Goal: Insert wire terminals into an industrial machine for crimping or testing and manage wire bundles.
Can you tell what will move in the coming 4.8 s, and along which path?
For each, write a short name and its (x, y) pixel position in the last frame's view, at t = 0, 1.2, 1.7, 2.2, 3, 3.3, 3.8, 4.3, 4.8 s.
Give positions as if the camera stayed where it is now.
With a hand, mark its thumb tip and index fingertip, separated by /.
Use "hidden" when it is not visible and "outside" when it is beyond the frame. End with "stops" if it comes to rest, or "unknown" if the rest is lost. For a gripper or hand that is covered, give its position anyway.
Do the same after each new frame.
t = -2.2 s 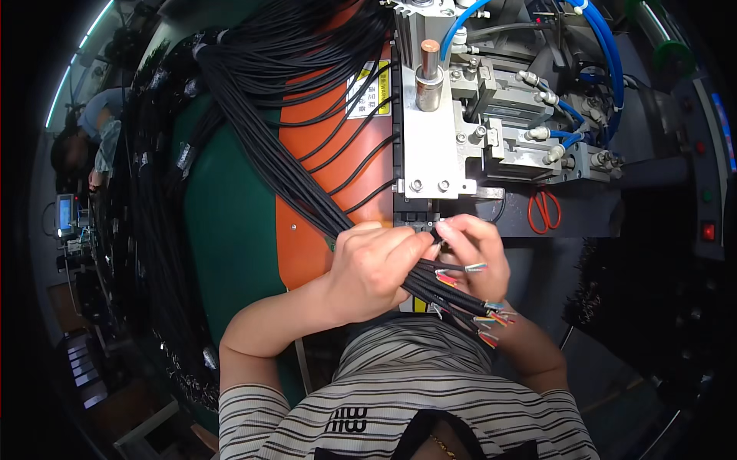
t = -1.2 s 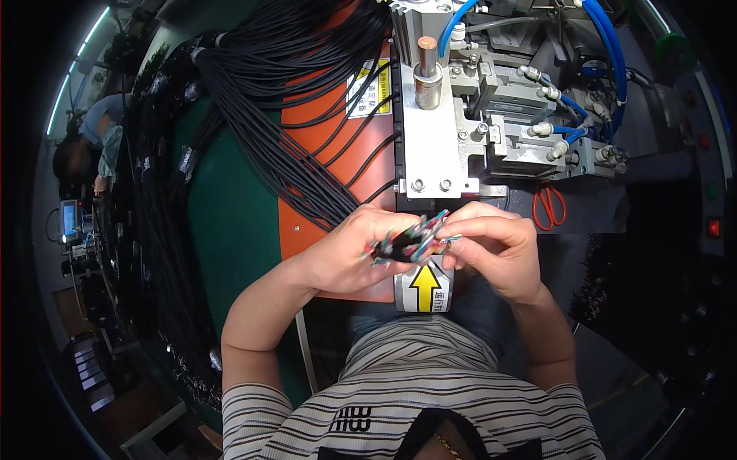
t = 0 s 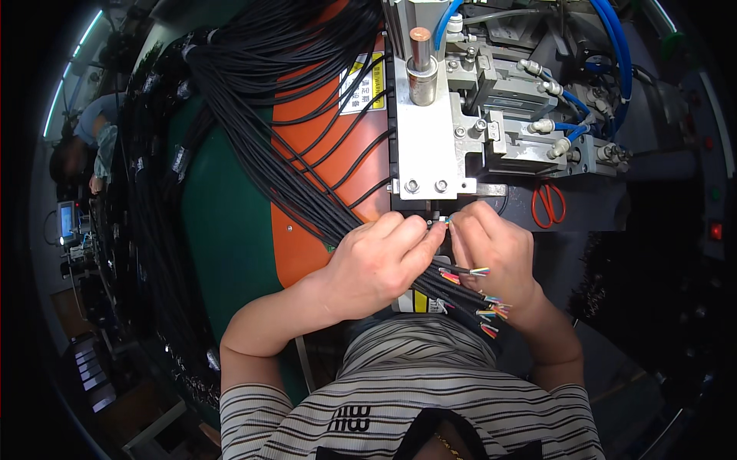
left hand: (413, 258)/(438, 222) (397, 255)/(419, 229) (428, 262)/(432, 236) (434, 265)/(429, 240) (420, 274)/(417, 261) (415, 259)/(434, 226) (415, 261)/(444, 223) (416, 258)/(440, 218) (401, 251)/(420, 221)
right hand: (455, 227)/(457, 223) (461, 250)/(455, 224) (459, 234)/(448, 232) (445, 240)/(445, 209) (454, 236)/(445, 230) (460, 230)/(462, 229) (455, 226)/(456, 224) (456, 231)/(459, 224) (453, 222)/(456, 217)

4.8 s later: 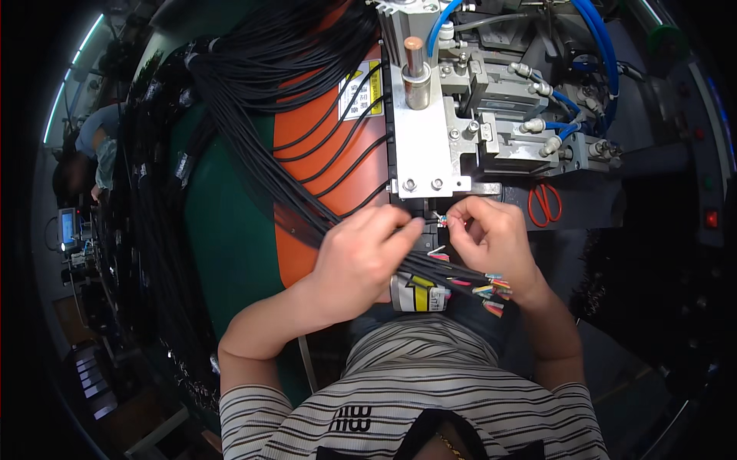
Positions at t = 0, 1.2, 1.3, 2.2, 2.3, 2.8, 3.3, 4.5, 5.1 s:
left hand: (400, 251)/(418, 221) (429, 264)/(430, 234) (434, 258)/(434, 239) (436, 243)/(427, 232) (433, 243)/(424, 232) (427, 254)/(431, 232) (416, 263)/(431, 221) (372, 241)/(383, 214) (420, 258)/(426, 232)
right hand: (450, 222)/(453, 217) (457, 231)/(443, 227) (450, 234)/(443, 227) (454, 238)/(438, 222) (452, 236)/(437, 221) (448, 230)/(454, 228) (451, 230)/(455, 228) (457, 241)/(454, 218) (447, 236)/(439, 223)

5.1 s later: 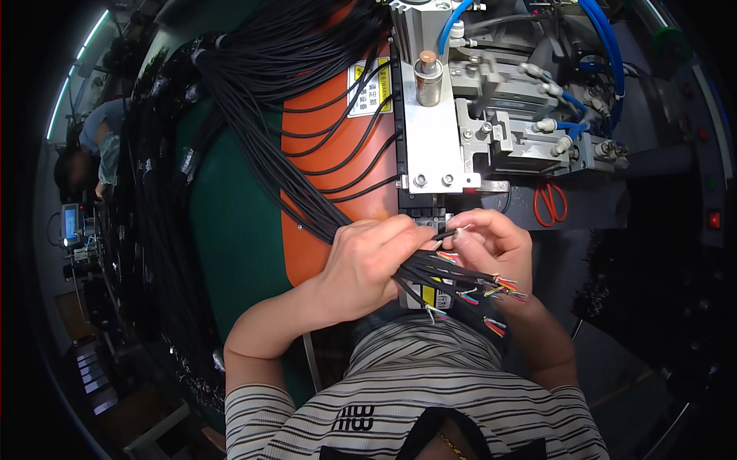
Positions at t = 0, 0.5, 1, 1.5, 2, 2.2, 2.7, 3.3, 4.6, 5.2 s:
left hand: (429, 255)/(436, 230) (434, 255)/(447, 233) (443, 249)/(435, 238) (443, 255)/(436, 240) (440, 252)/(434, 243) (440, 248)/(429, 240) (436, 261)/(431, 246) (419, 261)/(437, 217) (420, 259)/(423, 231) (428, 246)/(422, 231)
right hand: (455, 234)/(448, 221) (464, 226)/(455, 221) (450, 247)/(454, 213) (464, 233)/(447, 225) (460, 228)/(459, 221) (461, 227)/(456, 215) (459, 229)/(461, 222) (460, 227)/(463, 224) (451, 242)/(440, 226) (462, 226)/(454, 214)

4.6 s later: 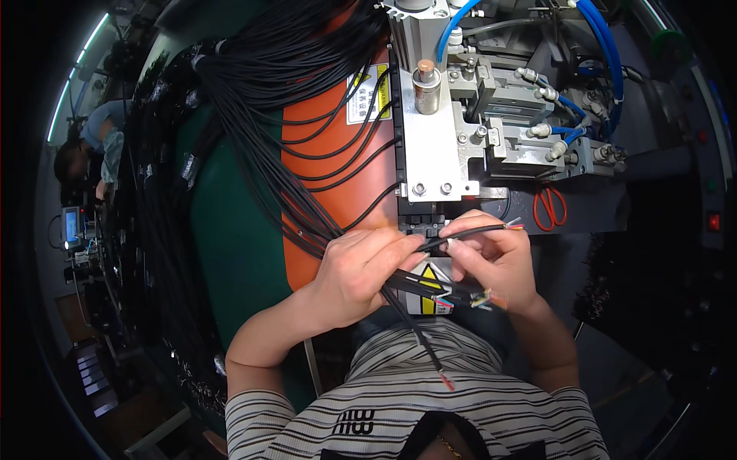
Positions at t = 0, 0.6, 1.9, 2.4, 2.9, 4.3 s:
left hand: (419, 266)/(422, 238) (427, 252)/(421, 238) (417, 263)/(427, 255) (424, 269)/(432, 237) (423, 263)/(444, 229) (420, 278)/(434, 237)
right hand: (450, 249)/(439, 233) (460, 233)/(453, 221) (456, 244)/(443, 231) (455, 240)/(460, 236) (460, 232)/(462, 231) (453, 254)/(444, 245)

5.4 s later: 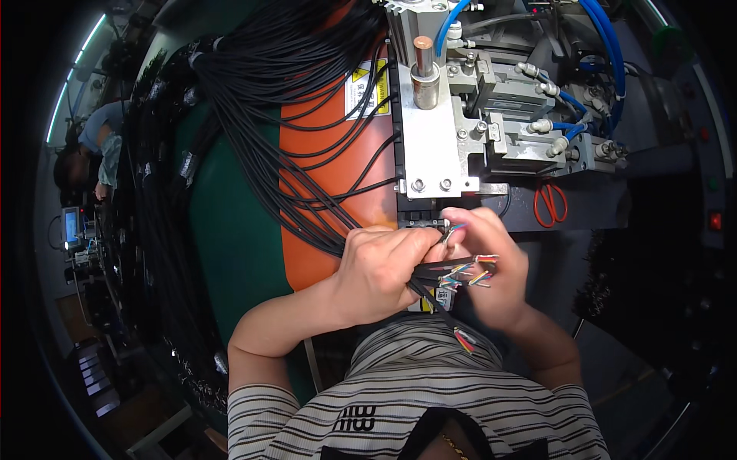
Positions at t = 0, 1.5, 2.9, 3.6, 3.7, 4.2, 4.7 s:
left hand: (440, 260)/(437, 241) (421, 260)/(450, 225) (411, 265)/(428, 224) (422, 266)/(437, 237) (426, 265)/(437, 240) (433, 263)/(430, 245) (435, 273)/(430, 253)
right hand: (450, 258)/(442, 217) (459, 227)/(462, 224) (463, 226)/(455, 215) (450, 243)/(444, 222) (449, 242)/(448, 213) (463, 236)/(445, 221) (460, 236)/(449, 225)

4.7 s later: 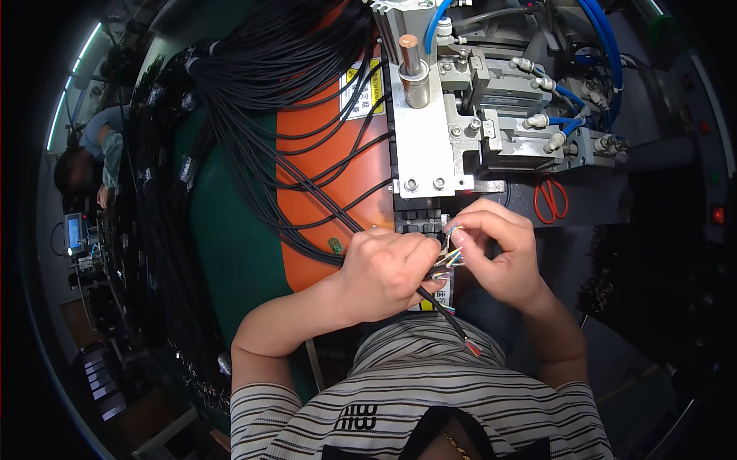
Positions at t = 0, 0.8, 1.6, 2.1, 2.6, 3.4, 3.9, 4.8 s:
left hand: (434, 272)/(428, 253) (410, 267)/(434, 225) (417, 258)/(442, 221) (417, 248)/(433, 219) (391, 253)/(403, 223) (416, 252)/(422, 234) (429, 261)/(436, 239) (431, 257)/(426, 261)
right hand: (458, 236)/(447, 225) (458, 232)/(464, 230) (458, 228)/(458, 221) (457, 218)/(462, 215) (434, 252)/(432, 233) (469, 208)/(446, 213) (451, 239)/(447, 218) (457, 236)/(443, 226)

